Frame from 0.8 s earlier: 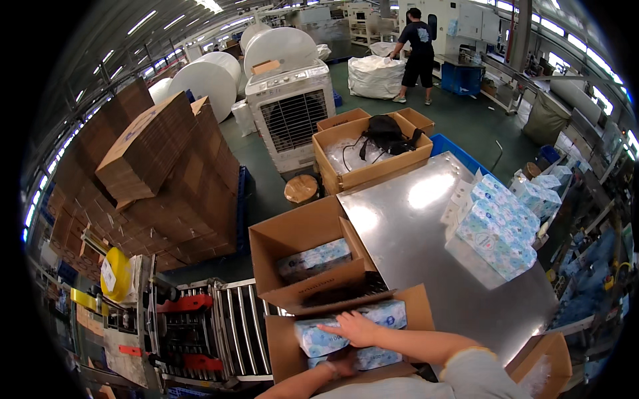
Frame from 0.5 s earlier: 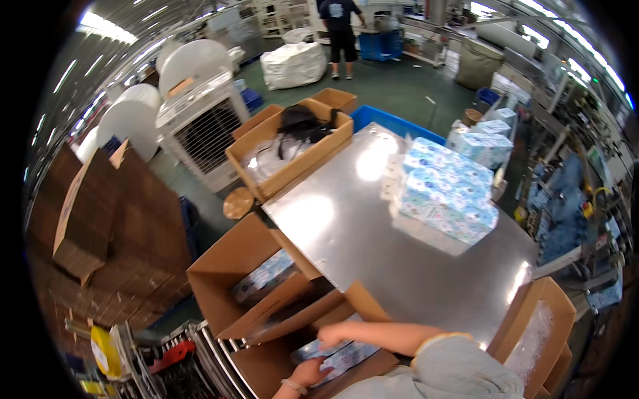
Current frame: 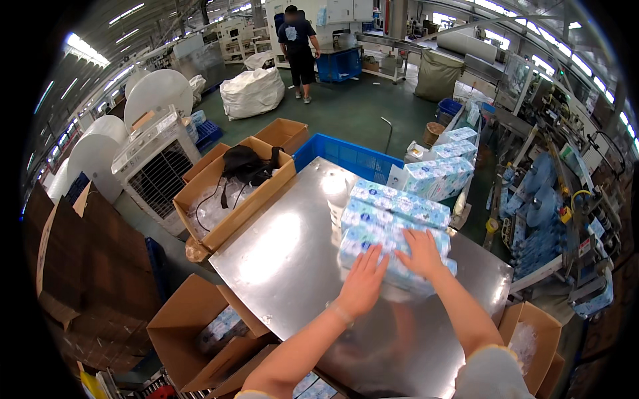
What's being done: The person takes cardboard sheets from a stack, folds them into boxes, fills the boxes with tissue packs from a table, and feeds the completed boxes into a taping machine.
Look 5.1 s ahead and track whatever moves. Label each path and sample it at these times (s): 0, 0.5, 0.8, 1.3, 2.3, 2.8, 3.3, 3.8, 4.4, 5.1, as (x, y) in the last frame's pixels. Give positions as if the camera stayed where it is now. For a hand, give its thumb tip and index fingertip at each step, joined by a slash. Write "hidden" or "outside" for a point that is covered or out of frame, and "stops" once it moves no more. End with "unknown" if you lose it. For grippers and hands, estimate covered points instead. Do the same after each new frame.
blue floral tissue pack: (391, 261) (371, 308) (270, 344) outside hidden hidden hidden hidden hidden hidden
blue floral tissue pack: (394, 227) (398, 243) (417, 292) (265, 380) outside stops
blue floral tissue pack: (401, 203) (401, 203) (401, 203) (401, 203) (401, 203) (401, 203) (401, 203) (401, 203) (380, 281) outside
blue floral tissue pack: hidden (390, 234) (390, 234) (390, 234) (390, 234) (390, 234) (390, 234) (390, 234) (408, 258) (429, 330)
small clear plastic piece: hidden hidden hidden hidden hidden (497, 389) (436, 388) hidden hidden hidden
left hand: (379, 286)/(388, 258) (358, 323)/(377, 301) outside/(224, 383) outside (300, 387)/(290, 366) (275, 385)/(271, 375) outside/(349, 393) (273, 395)/(263, 390) (376, 298)/(390, 271) outside/(249, 396)
right hand: (396, 254)/(406, 231) (418, 267)/(425, 230) (442, 316)/(451, 276) outside (513, 360)/(525, 364) (495, 390)/(497, 388) (445, 380)/(448, 372) (282, 360)/(283, 354) (406, 280)/(416, 254) (434, 329)/(461, 301)

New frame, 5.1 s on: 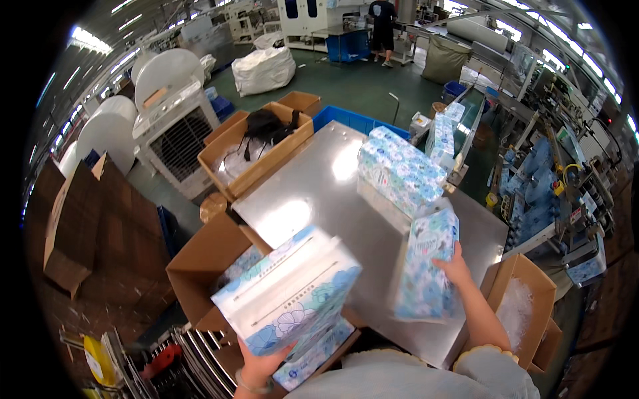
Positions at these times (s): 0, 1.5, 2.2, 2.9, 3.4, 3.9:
brown cardboard box: (310, 357) (300, 336) (222, 378) (195, 381) (151, 393) hidden
blue floral tissue pack: (288, 291) (294, 340) (294, 340) hidden hidden hidden
blue floral tissue pack: (429, 264) (276, 322) (276, 322) hidden hidden hidden
left hand: (297, 343)/(269, 310) (255, 383)/(249, 381) (223, 398)/(200, 380) (213, 380)/(195, 369) (178, 381)/(162, 378) unknown
right hand: (434, 261)/(457, 241) (333, 314)/(331, 305) (244, 382)/(229, 357) (235, 370)/(242, 371) (189, 360)/(191, 346) (183, 347)/(190, 349)

